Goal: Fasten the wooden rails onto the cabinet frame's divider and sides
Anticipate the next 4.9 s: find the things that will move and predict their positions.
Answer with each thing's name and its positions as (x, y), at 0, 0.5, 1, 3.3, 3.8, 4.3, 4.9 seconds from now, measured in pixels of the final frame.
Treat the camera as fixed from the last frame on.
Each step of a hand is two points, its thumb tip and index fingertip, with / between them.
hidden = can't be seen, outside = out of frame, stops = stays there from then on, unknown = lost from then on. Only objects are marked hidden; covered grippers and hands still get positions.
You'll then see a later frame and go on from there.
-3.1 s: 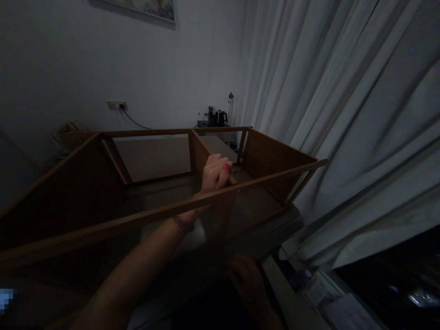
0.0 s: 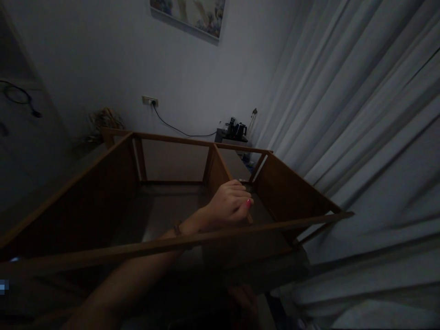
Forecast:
left hand: (249, 201)/(240, 213) (250, 202)/(240, 212) (245, 224)/(255, 208) (259, 229)/(254, 200) (255, 235)/(252, 203) (256, 242)/(253, 206) (252, 235)/(253, 206)
right hand: (229, 298)/(222, 298) (236, 295)/(233, 278) (232, 298)/(225, 289) unknown

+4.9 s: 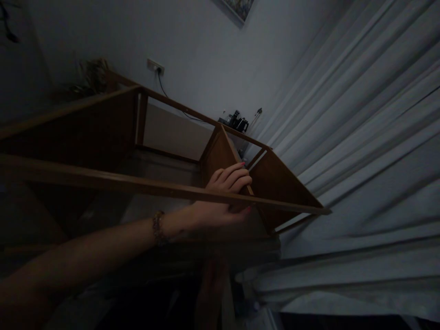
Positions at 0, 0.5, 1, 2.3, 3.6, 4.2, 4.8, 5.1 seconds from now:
right hand: (210, 269)/(211, 251) (210, 268)/(211, 254) (204, 266)/(202, 260) (210, 268)/(207, 262) (207, 267)/(203, 259) (215, 262)/(211, 252) (208, 267)/(204, 259) (208, 263)/(204, 252)

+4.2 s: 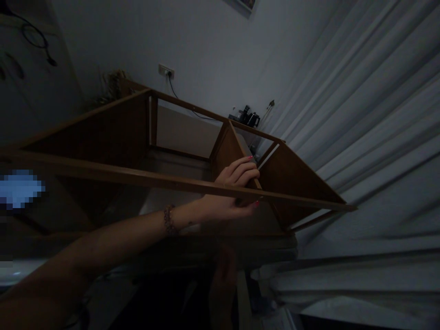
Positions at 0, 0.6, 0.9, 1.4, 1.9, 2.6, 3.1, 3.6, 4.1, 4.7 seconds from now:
right hand: (226, 256)/(222, 247) (218, 261)/(215, 253) (219, 257)/(215, 246) (219, 255)/(222, 245) (218, 259)/(214, 257) (222, 257)/(223, 250) (219, 261)/(214, 261) (220, 255)/(213, 264) (218, 253)/(211, 274) (223, 254)/(215, 269)

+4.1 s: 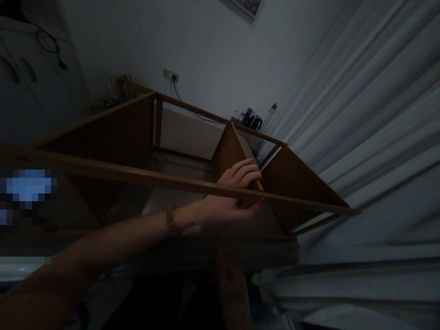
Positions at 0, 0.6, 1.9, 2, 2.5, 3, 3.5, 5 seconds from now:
right hand: (219, 255)/(212, 276) (224, 256)/(215, 271) (215, 262)/(210, 251) (218, 261)/(209, 253) (216, 262)/(211, 253) (221, 260)/(222, 253) stops

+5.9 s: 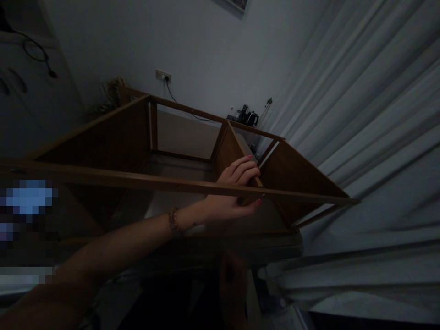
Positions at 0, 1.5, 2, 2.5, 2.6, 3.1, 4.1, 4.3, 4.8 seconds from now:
right hand: (226, 260)/(226, 255) (233, 262)/(227, 251) (227, 261)/(227, 253) (234, 257)/(226, 256) (234, 257)/(228, 254) (225, 261)/(226, 254) (228, 260)/(232, 255) (232, 256)/(225, 254) (225, 259)/(227, 252)

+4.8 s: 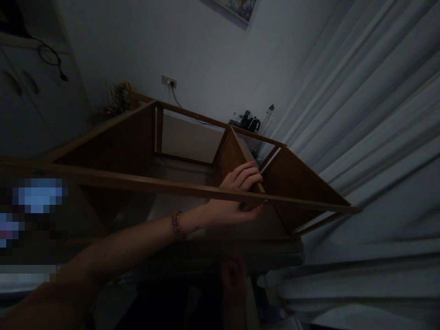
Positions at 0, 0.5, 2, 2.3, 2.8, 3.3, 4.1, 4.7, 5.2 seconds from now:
right hand: (226, 265)/(227, 258) (232, 262)/(227, 260) (229, 262)/(225, 262) (227, 269)/(219, 261) (225, 270)/(216, 268) (225, 263)/(220, 267) (223, 266)/(221, 262) (231, 264)/(226, 258) (231, 262)/(230, 257)

